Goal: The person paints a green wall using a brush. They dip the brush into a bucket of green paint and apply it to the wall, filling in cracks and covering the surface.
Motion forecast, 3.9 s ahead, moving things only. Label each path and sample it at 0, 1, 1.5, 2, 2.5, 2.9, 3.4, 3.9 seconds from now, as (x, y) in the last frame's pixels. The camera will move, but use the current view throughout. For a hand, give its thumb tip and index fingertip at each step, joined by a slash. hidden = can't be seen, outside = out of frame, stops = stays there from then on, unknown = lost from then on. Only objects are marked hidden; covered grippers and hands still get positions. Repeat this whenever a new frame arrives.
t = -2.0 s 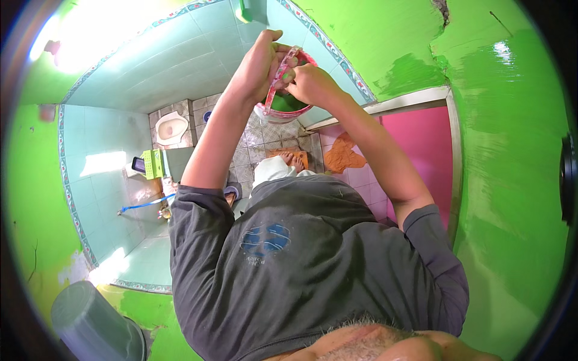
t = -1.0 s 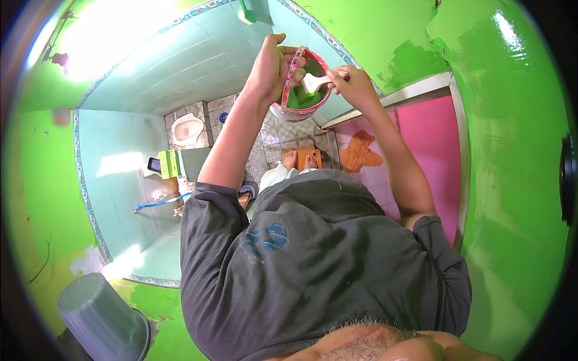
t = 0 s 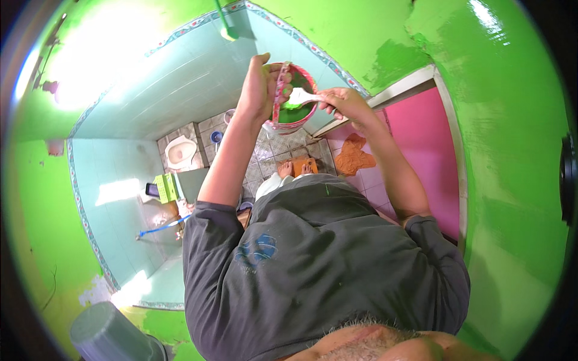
red-rimmed bucket of green paint: (289, 99) (291, 106) (289, 104) (279, 110) (270, 129) (277, 130) stops
white-handled paintbrush: (303, 97) (310, 111) (316, 108) (352, 84) (369, 55) (381, 42) (354, 79) (383, 21)
left hand: (267, 56)/(293, 67) (270, 66)/(290, 78) (269, 65)/(289, 76) (256, 82)/(275, 89) (251, 105)/(267, 112) (257, 111)/(270, 118) (257, 115)/(268, 122) (257, 116)/(265, 125)
right hand: (324, 97)/(318, 96) (329, 119)/(327, 118) (334, 122)/(329, 115) (355, 96)/(357, 105) (364, 62)/(368, 72) (372, 52)/(367, 56) (346, 81)/(344, 84) (373, 30)/(363, 35)

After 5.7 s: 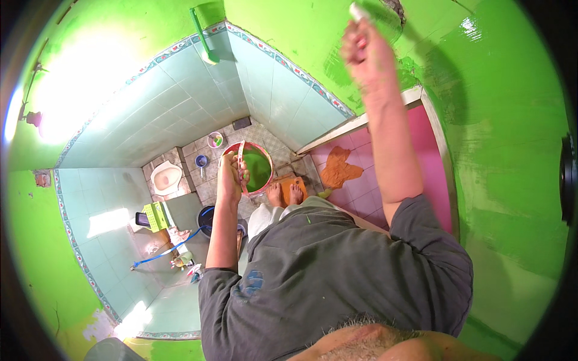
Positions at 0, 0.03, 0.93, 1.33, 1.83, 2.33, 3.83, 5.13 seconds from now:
red-rimmed bucket of green paint: (249, 169) (250, 168) (250, 168) (246, 170) (249, 167) (252, 165) (249, 152) (243, 136)
white-handled paintbrush: (359, 14) (350, 24) (343, 37) (318, 79) (369, 25) (333, 96) (257, 137) (276, 124)
left hand: (232, 151)/(241, 157) (232, 151)/(240, 157) (231, 152)/(239, 159) (227, 154)/(235, 160) (229, 151)/(236, 158) (233, 147)/(240, 155) (223, 108)/(247, 117) (210, 112)/(233, 113)
right hand: (353, 30)/(355, 34) (343, 36)/(347, 39) (333, 49)/(324, 55) (310, 81)/(304, 84) (357, 38)/(342, 48) (328, 97)/(324, 100) (257, 137)/(261, 136) (295, 135)/(291, 138)

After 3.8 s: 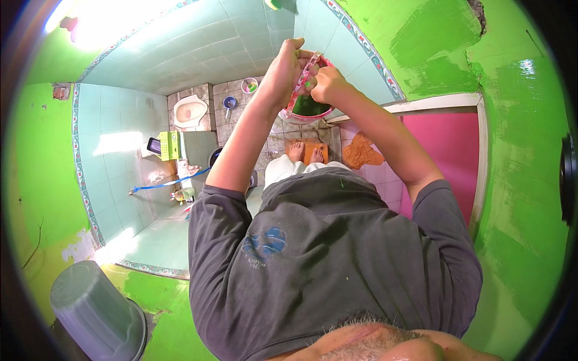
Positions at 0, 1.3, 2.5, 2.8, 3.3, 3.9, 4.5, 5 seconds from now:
red-rimmed bucket of green paint: (309, 93) (304, 78) (272, 102) (274, 103) (275, 106) (274, 111) (278, 110) (274, 110)
white-handled paintbrush: (311, 87) (337, 79) (367, 28) (381, 16) outside (398, 0) (389, 12) (395, 15)
left hand: (298, 42)/(316, 59) (279, 43)/(300, 54) (244, 89)/(260, 93) (247, 89)/(261, 93) (253, 92)/(264, 97) stops
right hand: (311, 87)/(314, 87) (352, 95)/(347, 97) (364, 29)/(359, 31) (380, 14)/(377, 15) (394, 1)/(394, 4) (396, 1)/(393, 5) (380, 18)/(378, 21) (384, 23)/(383, 27)

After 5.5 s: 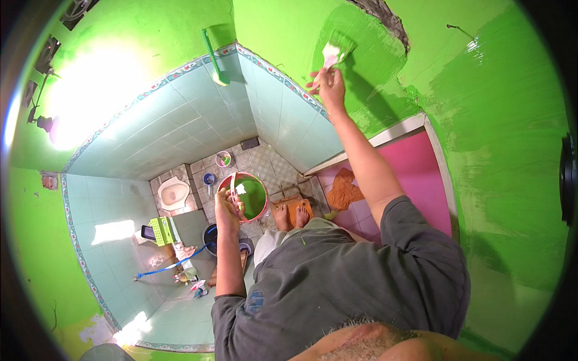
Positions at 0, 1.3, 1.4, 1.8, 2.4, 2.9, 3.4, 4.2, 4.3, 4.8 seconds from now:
white-handled paintbrush: (331, 56) (321, 77) (327, 64) (316, 97) (302, 92) (292, 74) (295, 72) (329, 26) (333, 45) (333, 72)
right hand: (322, 69)/(321, 72) (321, 76)/(319, 81) (324, 63)/(322, 71) (311, 97)/(310, 101) (297, 91)/(294, 92) (286, 77)/(283, 85) (288, 77)/(286, 84) (318, 39)/(317, 46) (322, 60)/(321, 65) (329, 71)/(325, 81)

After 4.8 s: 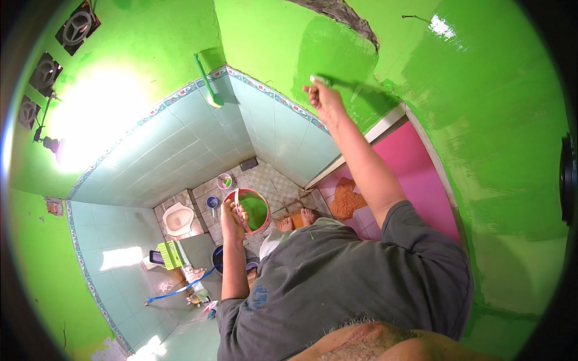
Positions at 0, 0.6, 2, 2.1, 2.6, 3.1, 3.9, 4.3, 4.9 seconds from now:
red-rimmed bucket of green paint: (247, 211) (252, 201) (252, 201) (251, 203) (249, 194) (250, 179) (253, 179) (257, 180) (251, 169)
white-handled paintbrush: (318, 81) (322, 90) (319, 105) (321, 86) (304, 117) (257, 172) (256, 173) (259, 177) (265, 168)
left hand: (228, 199)/(235, 203) (230, 189)/(239, 192) (232, 189)/(241, 192) (231, 190)/(240, 193) (225, 178)/(241, 180) (224, 154)/(246, 158) (227, 150)/(248, 155) (230, 151)/(251, 155) (223, 147)/(242, 149)
right hand: (314, 81)/(312, 90) (317, 98)/(317, 104) (314, 106)/(314, 111) (320, 87)/(319, 94) (315, 133)/(315, 136) (261, 173)/(264, 172) (259, 173)/(264, 172) (249, 176)/(250, 173) (281, 165)/(278, 170)

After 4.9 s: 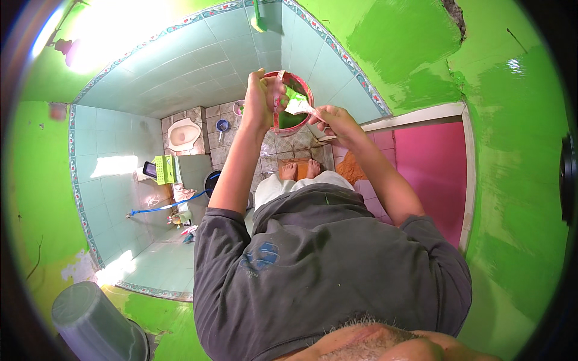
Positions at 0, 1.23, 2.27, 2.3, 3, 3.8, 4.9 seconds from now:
red-rimmed bucket of green paint: (285, 102) (249, 133) (250, 134) (250, 134) (251, 134) (253, 137) (250, 142)
white-handled paintbrush: (299, 106) outside outside outside outside outside (331, 38)
left hand: (261, 69)/(282, 78) (219, 118)/(236, 120) (223, 120)/(238, 123) (223, 120)/(237, 123) (228, 122)/(239, 127) (232, 124)/(242, 129) (227, 134)/(238, 138)
right hand: (317, 110)/(312, 113) outside outside outside outside outside (324, 40)/(317, 45)

